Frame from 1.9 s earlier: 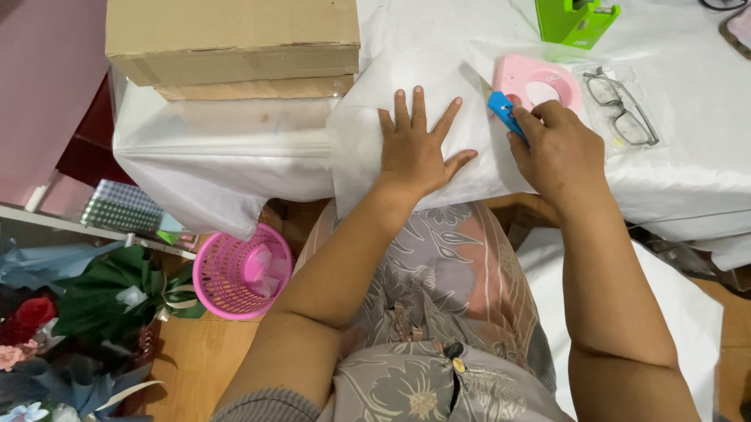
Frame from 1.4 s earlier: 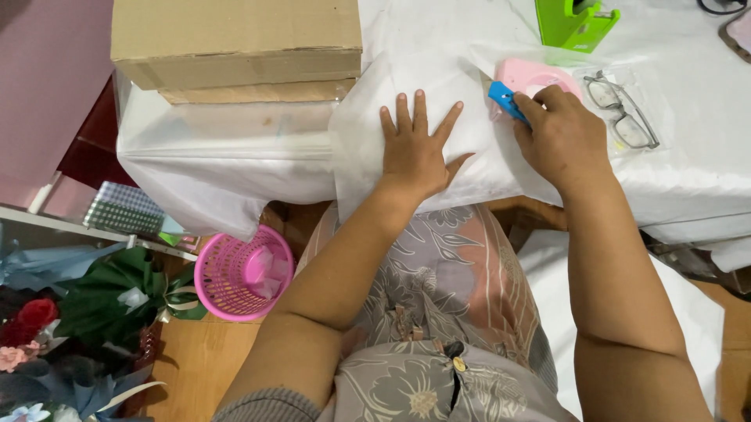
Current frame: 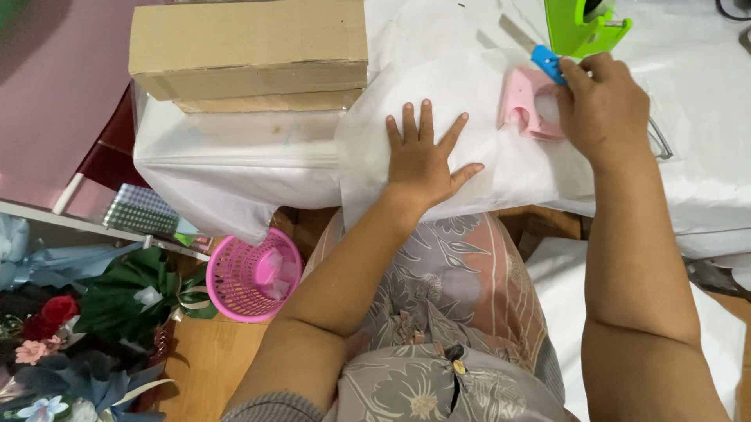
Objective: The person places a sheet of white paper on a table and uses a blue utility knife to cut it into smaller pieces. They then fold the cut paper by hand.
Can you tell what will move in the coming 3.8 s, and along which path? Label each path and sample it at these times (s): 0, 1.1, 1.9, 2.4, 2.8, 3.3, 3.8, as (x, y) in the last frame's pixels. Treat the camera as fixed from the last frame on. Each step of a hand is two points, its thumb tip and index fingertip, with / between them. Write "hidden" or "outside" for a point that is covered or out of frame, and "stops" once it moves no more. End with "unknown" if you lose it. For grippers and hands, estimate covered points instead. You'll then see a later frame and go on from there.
blue utility knife: (552, 66) (554, 97) stops
small white paper pieces: (448, 147) (448, 147) (431, 175) (426, 153) (434, 155) (445, 190) (469, 197)
left hand: (480, 166)/(463, 115) (467, 132)/(450, 101) (391, 184)/(368, 158) (392, 118)/(376, 63) (391, 43)/outside (378, 134)/(415, 82) (413, 215)/(429, 180)
right hand: (558, 88)/(564, 59) (496, 168)/(477, 153) (483, 169)/(470, 157) (497, 185)/(470, 165) (489, 193)/(465, 172) (483, 187)/(464, 176) (486, 184)/(485, 180)

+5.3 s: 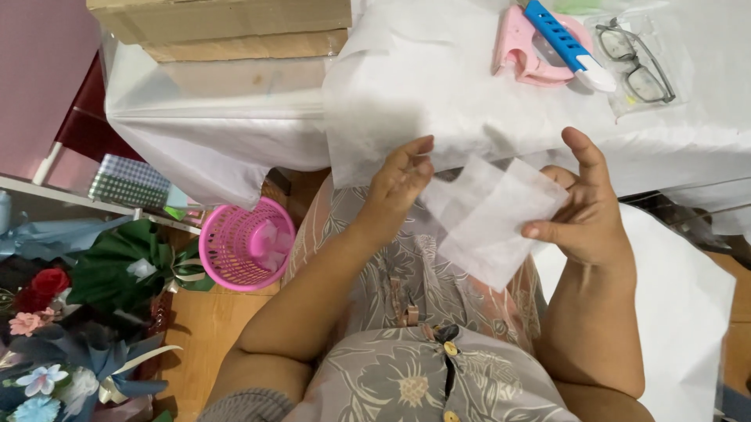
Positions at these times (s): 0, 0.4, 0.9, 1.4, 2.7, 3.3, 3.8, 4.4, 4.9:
small white paper pieces: (495, 220) (501, 222) (482, 192) (466, 217) (476, 195) (472, 194) (463, 190) (471, 202) (453, 184)
left hand: (429, 167)/(432, 141) (459, 210)/(469, 198) (426, 181)/(432, 154) (426, 183)/(430, 156) (457, 216)/(446, 161) (429, 187)/(442, 178) (418, 178)/(432, 170) (427, 185)/(439, 181) (404, 172)/(417, 164)
right hand: (528, 234)/(572, 132) (522, 217)/(603, 117) (598, 189)/(563, 126) (524, 213)/(539, 136) (518, 185)/(520, 155) (513, 201)/(518, 185) (507, 207)/(521, 169) (528, 170)/(535, 166) (528, 191)/(539, 152)

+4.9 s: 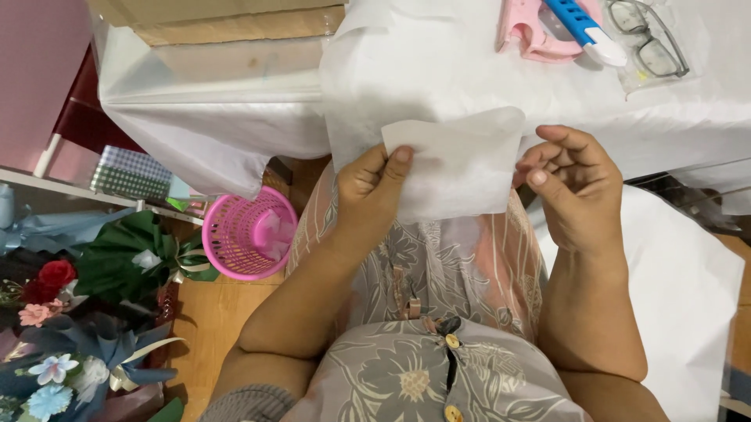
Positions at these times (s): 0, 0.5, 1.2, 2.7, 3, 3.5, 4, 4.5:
blue utility knife: (570, 15) (570, 15) (570, 15) (619, 76) (500, 195) (464, 219) (451, 227) (435, 238)
small white paper pieces: (455, 166) (457, 166) (482, 188) (360, 75) (364, 74) (350, 74) (304, 75) (345, 78)
left hand: (404, 154)/(417, 146) (412, 157)/(421, 149) (439, 165)/(450, 168) (347, 114)/(369, 112) (335, 94)/(349, 99) (306, 96)/(313, 88) (301, 96)/(313, 91) (318, 105)/(317, 89)
right hand: (533, 172)/(544, 132) (511, 178)/(536, 129) (508, 165)/(519, 158) (565, 124)/(588, 106) (488, 238)/(492, 205) (470, 250)/(464, 226) (458, 253)/(452, 234) (444, 265)/(443, 247)

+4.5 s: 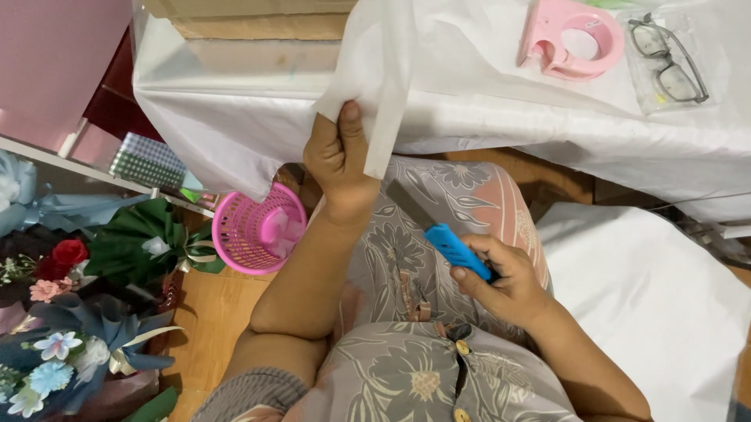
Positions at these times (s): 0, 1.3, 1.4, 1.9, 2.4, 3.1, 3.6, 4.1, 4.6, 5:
blue utility knife: (448, 244) (450, 241) (448, 242) (451, 238) (466, 223) (466, 214) (462, 216) (461, 213) (480, 189) (485, 190)
small white paper pieces: (373, 82) (386, 89) (379, 89) (390, 89) (376, 81) (372, 78) (367, 77) (379, 85) (424, 107) (407, 97)
left hand: (345, 106)/(345, 91) (355, 110)/(352, 92) (350, 113)/(348, 97) (346, 111)/(342, 97) (335, 97)/(339, 86) (330, 97)/(340, 94) (325, 98)/(332, 87) (336, 101)/(340, 88) (378, 113)/(375, 88) (363, 113)/(362, 90)
right hand: (454, 272)/(455, 254) (456, 266)/(459, 244) (454, 267)/(457, 248) (455, 265)/(458, 244) (468, 253)/(469, 232) (469, 243)/(469, 223) (466, 244)/(466, 224) (467, 246)/(463, 225) (480, 226)/(475, 206) (489, 227)/(483, 207)

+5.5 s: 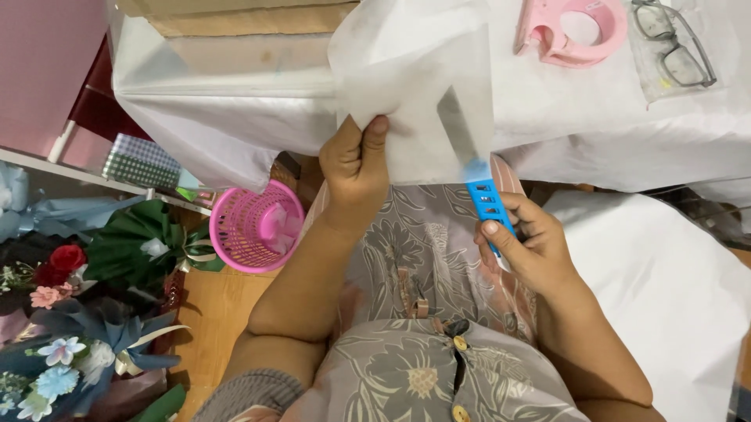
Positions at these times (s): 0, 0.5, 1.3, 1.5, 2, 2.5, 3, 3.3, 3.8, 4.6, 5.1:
blue utility knife: (481, 188) (489, 191) (506, 186) (506, 184) (510, 188) (520, 186) (567, 169) (637, 122) (584, 4) outside (574, 28)
pink tape dispenser: (570, 28) (570, 28) (570, 28) (570, 28) (570, 28) (570, 28) (570, 28) (570, 28) (568, 14) outside (571, 19)
small white paper pieces: (422, 111) (426, 120) (429, 131) (431, 129) (429, 138) (434, 147) (423, 153) (444, 118) (489, 49) (501, 45) (466, 39)
left hand: (382, 117)/(383, 94) (382, 118)/(389, 99) (378, 122)/(387, 108) (385, 123)/(393, 111) (385, 120)/(395, 124) (386, 131)/(396, 133) (382, 126)/(392, 124) (402, 100)/(392, 127) (454, 39)/(436, 71) (492, 33)/(483, 9) (454, 14)/outside
right hand: (487, 224)/(479, 203) (494, 228)/(486, 210) (510, 225)/(502, 206) (510, 225)/(500, 204) (515, 226)/(506, 207) (525, 226)/(516, 205) (565, 213)/(560, 192) (606, 167)/(627, 146) (580, 62)/(596, 17) (586, 51)/(639, 5) (568, 69)/(588, 34)

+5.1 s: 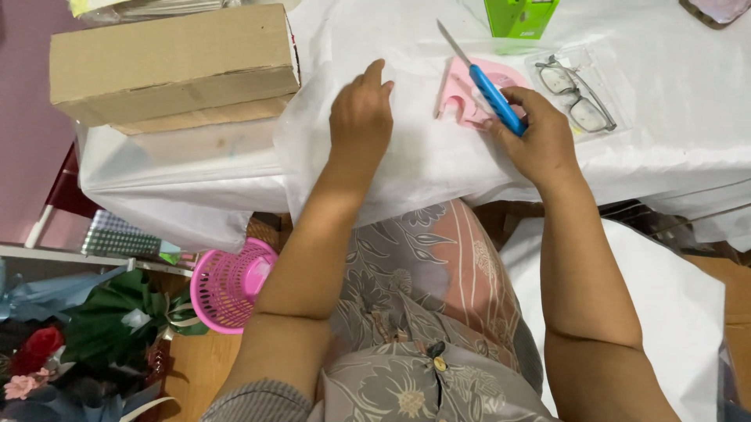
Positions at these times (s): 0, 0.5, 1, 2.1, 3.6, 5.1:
blue utility knife: (490, 91) (495, 82) (486, 81) (484, 105) (484, 105) (479, 184)
small white paper pieces: (401, 105) (388, 106) (374, 88) (424, 195) (430, 233) (319, 128)
left hand: (387, 87)/(380, 65) (361, 112)/(355, 115) (378, 109)/(378, 91) (376, 207)/(395, 180) (402, 251)/(419, 233) (301, 154)/(304, 132)
right hand: (492, 126)/(503, 95) (494, 108)/(510, 86) (477, 115)/(487, 89) (491, 178)/(487, 181) (467, 226)/(510, 167) (488, 223)/(467, 190)

